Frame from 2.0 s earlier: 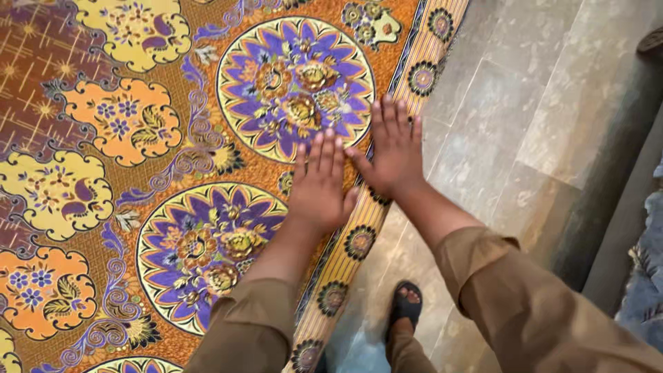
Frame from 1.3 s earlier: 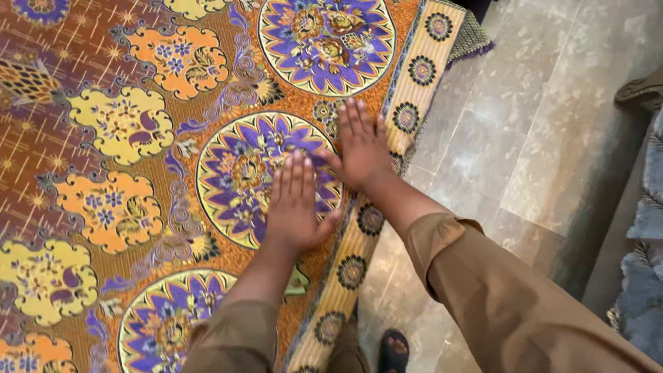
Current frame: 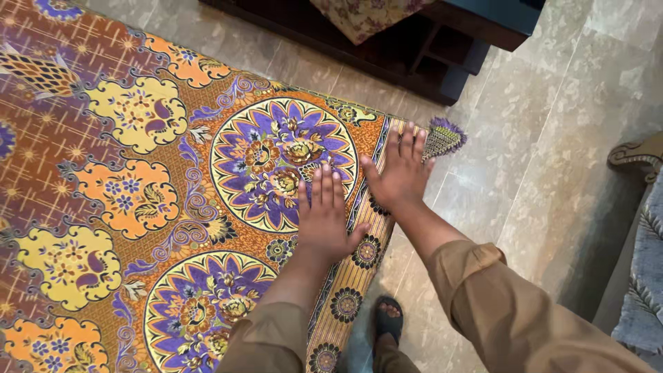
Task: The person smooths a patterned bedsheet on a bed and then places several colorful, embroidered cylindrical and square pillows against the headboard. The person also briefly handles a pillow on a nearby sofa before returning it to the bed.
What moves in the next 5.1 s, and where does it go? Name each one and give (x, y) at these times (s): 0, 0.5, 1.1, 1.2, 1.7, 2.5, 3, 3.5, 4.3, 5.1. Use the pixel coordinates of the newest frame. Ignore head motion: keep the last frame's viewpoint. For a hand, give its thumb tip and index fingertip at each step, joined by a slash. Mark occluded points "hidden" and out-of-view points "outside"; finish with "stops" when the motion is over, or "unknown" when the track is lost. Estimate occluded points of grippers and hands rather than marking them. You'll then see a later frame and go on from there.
left hand: (367, 222)/(332, 174) (374, 117)/(344, 64) outside outside unknown
right hand: (363, 159)/(397, 129) (381, 108)/(428, 61) outside outside unknown

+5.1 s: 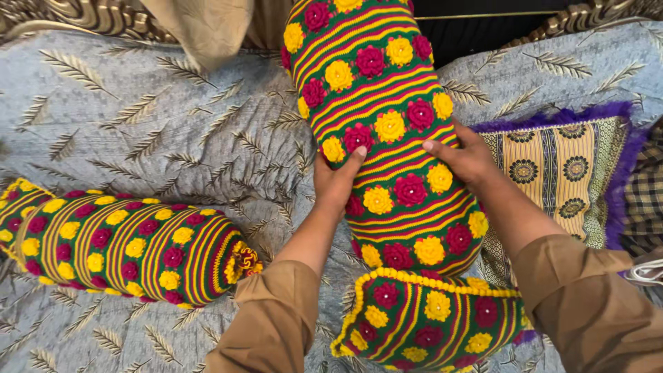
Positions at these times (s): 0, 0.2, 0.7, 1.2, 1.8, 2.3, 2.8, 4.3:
striped crochet bolster pillow with flowers: (383, 124) (382, 120) (376, 118) (309, 130) outside outside outside outside
left hand: (361, 150)/(343, 136) (362, 150)/(337, 136) (369, 170)/(331, 152) (298, 186)/(288, 153) (67, 310)/(99, 255) outside outside outside
right hand: (426, 143)/(430, 120) (428, 138)/(431, 105) (445, 131)/(452, 58) (407, 134)/(412, 29) (105, 212)/(5, 114) outside outside outside

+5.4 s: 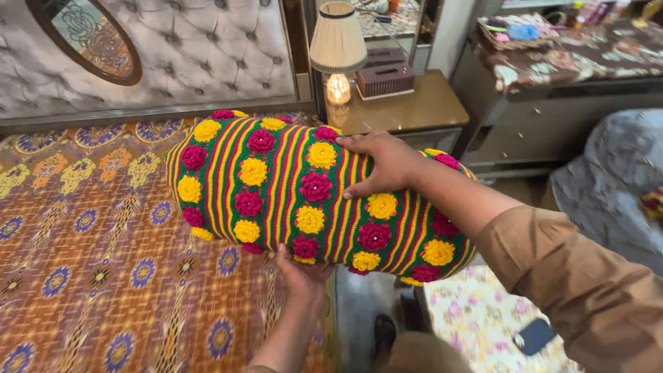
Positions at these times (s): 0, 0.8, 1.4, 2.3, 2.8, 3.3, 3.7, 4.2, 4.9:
striped crochet bolster pillow with flowers: (316, 197) (301, 114) (273, 117) (262, 135) (261, 125) (252, 87) (252, 87) (252, 87) hidden
left hand: (279, 245)/(302, 229) (283, 154)/(294, 148) (257, 148)/(268, 150) (247, 164)/(256, 182) (249, 149)/(251, 163) (209, 166)/(200, 160) (184, 217)/(154, 206) outside/(135, 356) outside
right hand: (350, 201)/(340, 140) (318, 106)/(304, 76) (294, 112)/(281, 89) (277, 125)/(264, 109) (271, 119)/(264, 104) (263, 93)/(249, 96) (246, 83)/(216, 99) (190, 118)/(150, 151) (54, 302)/(7, 363)

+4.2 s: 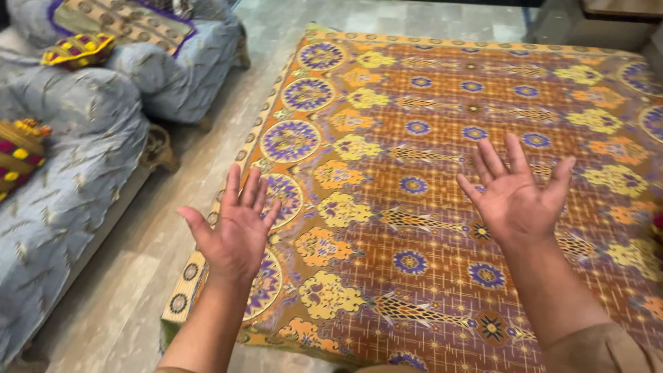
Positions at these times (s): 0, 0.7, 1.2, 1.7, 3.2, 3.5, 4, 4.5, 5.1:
striped crochet bolster pillow with flowers: (16, 155) (16, 155) (16, 155) (16, 155) outside outside outside (35, 59) (133, 22)
left hand: (179, 211)/(239, 162) (13, 195)/(90, 157) outside/(25, 120) outside outside outside outside outside (79, 11)/(84, 22)
right hand: (577, 160)/(506, 132) (296, 98)/(283, 98) (192, 74)/(198, 86) (113, 28)/(119, 48) outside/(4, 144) outside/(7, 149) outside (83, 21)/(87, 23) outside

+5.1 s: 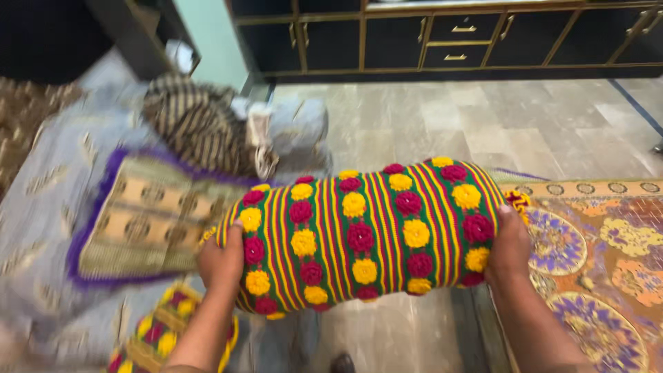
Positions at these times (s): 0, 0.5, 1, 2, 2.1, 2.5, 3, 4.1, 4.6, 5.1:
striped crochet bolster pillow with flowers: (363, 236) (416, 113) (454, 56) (580, 35) (605, 36) outside outside outside outside outside
left hand: (237, 221)/(230, 227) (328, 72)/(313, 85) (383, 2)/(370, 17) outside outside outside outside outside outside outside
right hand: (507, 204)/(490, 194) (540, 94)/(529, 93) (560, 28)/(560, 28) outside outside outside outside outside outside outside

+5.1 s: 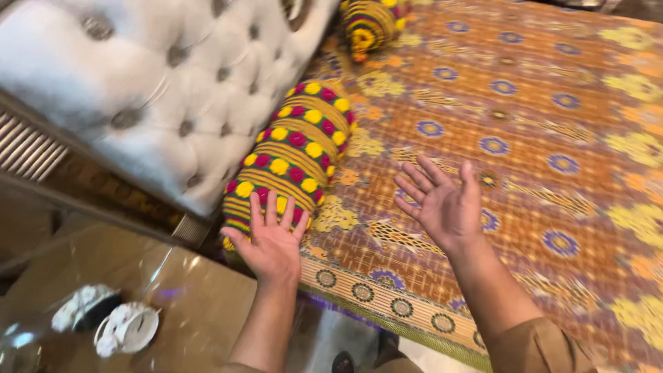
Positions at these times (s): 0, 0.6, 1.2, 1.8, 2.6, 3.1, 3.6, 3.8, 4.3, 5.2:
left hand: (220, 230)/(252, 191) (576, 329)/(587, 261) outside outside outside outside outside outside outside outside
right hand: (468, 161)/(417, 157) outside unknown

